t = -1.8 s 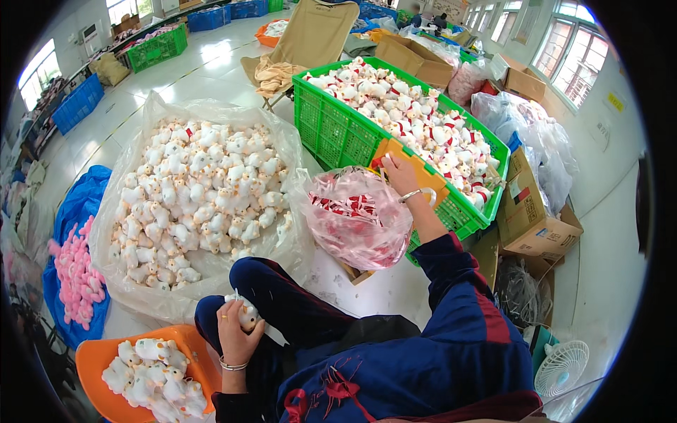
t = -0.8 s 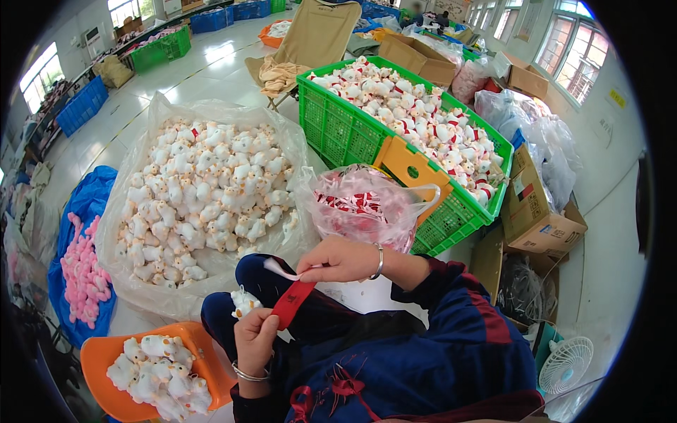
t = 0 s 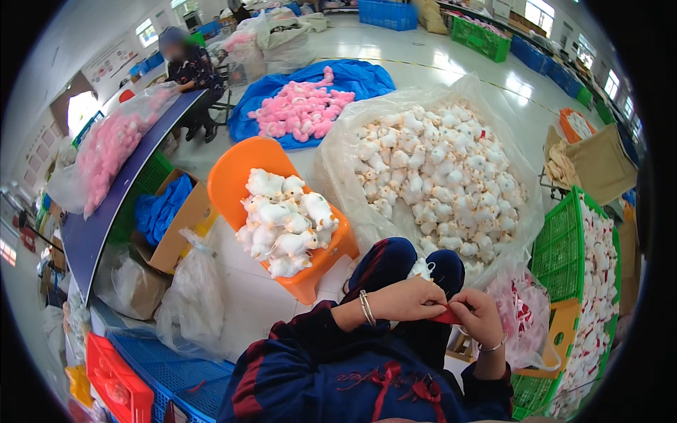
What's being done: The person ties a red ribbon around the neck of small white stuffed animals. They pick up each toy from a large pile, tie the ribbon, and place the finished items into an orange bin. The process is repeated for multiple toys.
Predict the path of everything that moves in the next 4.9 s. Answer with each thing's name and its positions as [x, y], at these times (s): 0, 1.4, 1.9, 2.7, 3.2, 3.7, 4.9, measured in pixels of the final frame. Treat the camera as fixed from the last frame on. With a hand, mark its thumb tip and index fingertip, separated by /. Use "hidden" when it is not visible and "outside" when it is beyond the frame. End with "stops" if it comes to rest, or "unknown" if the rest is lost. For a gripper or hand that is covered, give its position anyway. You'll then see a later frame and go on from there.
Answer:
red ribbon with white ties: [447, 315] [448, 278] [446, 284] [450, 282] [452, 280] [440, 258] [434, 250]
left hand: [442, 311]/[440, 309] [443, 287]/[447, 284] [436, 288]/[441, 283] [436, 288]/[432, 286] [443, 282]/[452, 268] [430, 243]/[430, 233] [432, 246]/[425, 245]
right hand: [451, 308]/[452, 304] [451, 291]/[455, 290] [442, 298]/[444, 297] [446, 294]/[449, 296] [471, 287]/[478, 280] [455, 250]/[454, 246] [420, 287]/[429, 277]

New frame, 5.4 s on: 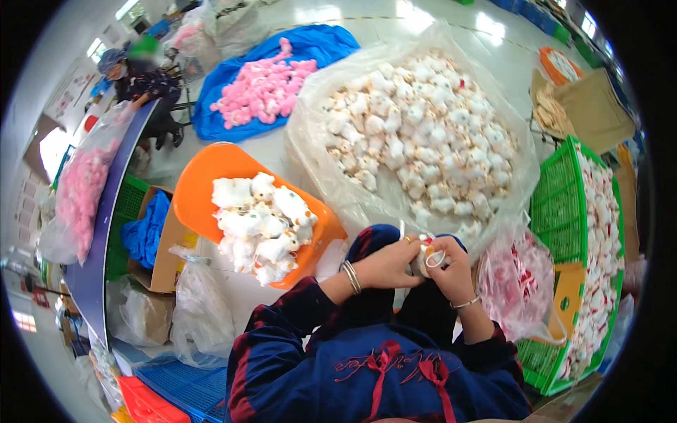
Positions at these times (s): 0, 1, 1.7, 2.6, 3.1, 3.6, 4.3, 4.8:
small white plush animal: [425, 259] [422, 261] [422, 244] [420, 243] [414, 245] [402, 239] stops
left hand: [422, 277]/[426, 256] [423, 275]/[429, 256] [425, 253]/[417, 236] [428, 249]/[416, 238] [422, 254]/[412, 246] [408, 243]/[394, 235] [401, 239]/[386, 239] [395, 243]/[388, 242]
right hand: [428, 259]/[432, 249] [430, 256]/[426, 244] [435, 243]/[434, 239] [434, 245]/[436, 247] [424, 251]/[429, 253] [416, 249]/[417, 248] [408, 235]/[411, 235] [412, 236]/[413, 237]

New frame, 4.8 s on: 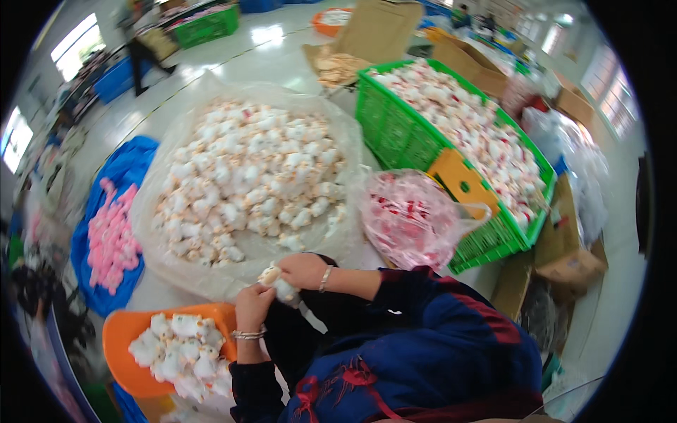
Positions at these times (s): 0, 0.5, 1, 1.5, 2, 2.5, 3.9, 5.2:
small white plush animal: [279, 284] [284, 279] [281, 281] [283, 284] [290, 296] [281, 288] [287, 285] [281, 282]
red ribbon with white ties: hidden hidden hidden hidden [272, 285] [269, 287] [285, 283] [286, 296]
left hand: [274, 290]/[271, 293] [285, 282]/[276, 286] [277, 285]/[272, 287] [280, 279]/[275, 280] [277, 286]/[275, 278] [276, 285]/[273, 287] [281, 281]/[277, 283] [286, 279]/[283, 277]
right hand: [281, 273]/[285, 272] [288, 272]/[294, 271] [281, 279]/[288, 274] [277, 275]/[281, 272] [270, 288]/[271, 283] [300, 253]/[285, 208] [380, 27]/[385, 9] [293, 299]/[289, 298]

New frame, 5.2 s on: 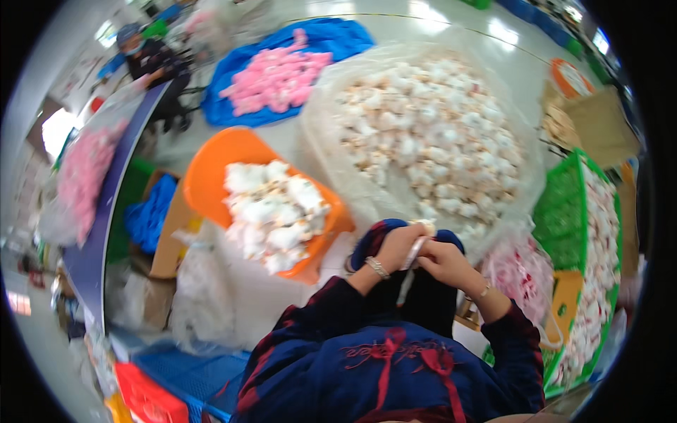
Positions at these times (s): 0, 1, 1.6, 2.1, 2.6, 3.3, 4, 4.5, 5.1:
small white plush animal: [421, 239] [428, 234] [428, 235] [433, 236] [434, 233] [434, 234] [431, 239] [430, 246] [434, 245]
red ribbon with white ties: [414, 253] [426, 251] [426, 251] [428, 250] [433, 249] [432, 249] [429, 252] [424, 244] [428, 245]
left hand: [425, 241]/[422, 236] [431, 239]/[428, 237] [432, 239]/[429, 236] [437, 240]/[432, 241] [439, 238]/[435, 238] [438, 238]/[435, 238] [435, 240]/[432, 239] [437, 237]/[432, 239] [439, 234]/[436, 236]
right hand: [420, 261]/[416, 257] [425, 259]/[427, 262] [425, 259]/[432, 264] [435, 250]/[439, 261] [438, 244]/[442, 260] [438, 241]/[441, 260] [435, 244]/[438, 261] [441, 241]/[441, 236] [530, 239]/[536, 216]

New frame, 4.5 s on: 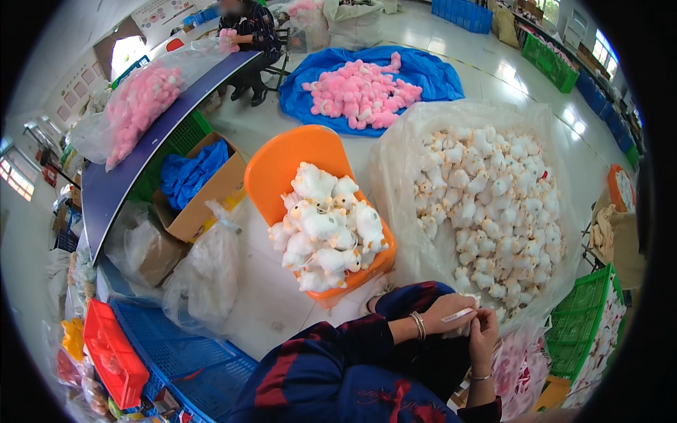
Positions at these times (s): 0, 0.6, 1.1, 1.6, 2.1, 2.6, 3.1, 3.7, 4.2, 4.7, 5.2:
small white plush animal: [463, 317] [468, 318] [469, 316] [471, 317] [467, 315] [470, 304] [470, 306] [466, 316] stops
red ribbon with white ties: [458, 314] [463, 317] [463, 319] [465, 313] [461, 323] [472, 326] [468, 321] [472, 308] [481, 308] [479, 309] [475, 305]
right hand: [474, 317]/[476, 312] [553, 343]/[566, 325] [535, 348]/[546, 332] [587, 296]/[592, 277] [481, 312]/[475, 311] [470, 322]/[468, 317] [469, 317]/[468, 312] [481, 307]/[480, 309] [490, 305]/[488, 307] [489, 304]/[489, 305] [495, 301]/[493, 302]

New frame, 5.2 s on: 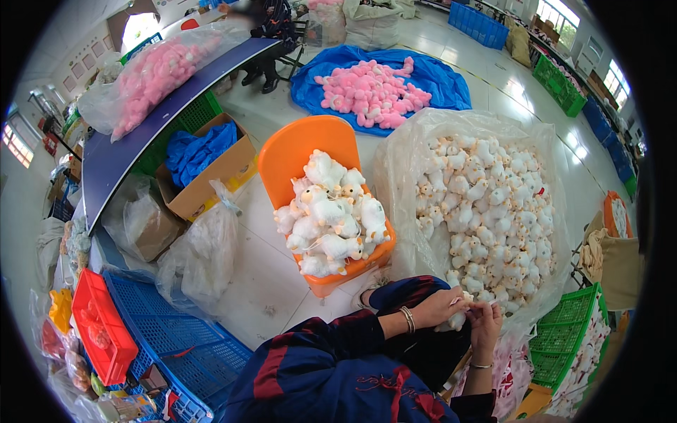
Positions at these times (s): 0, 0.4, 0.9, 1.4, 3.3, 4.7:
red ribbon with white ties: [468, 304] [459, 303] [458, 301] [454, 303] [453, 297] [445, 302]
left hand: [464, 302]/[457, 301] [463, 302]/[456, 300] [462, 303]/[456, 301] [461, 304]/[456, 303] [547, 177]/[547, 89] [446, 304]/[441, 299]
right hand: [487, 301]/[484, 302] [461, 310]/[469, 309] [462, 311]/[467, 312] [461, 312]/[464, 312] [457, 299]/[461, 300] [451, 304]/[453, 304]

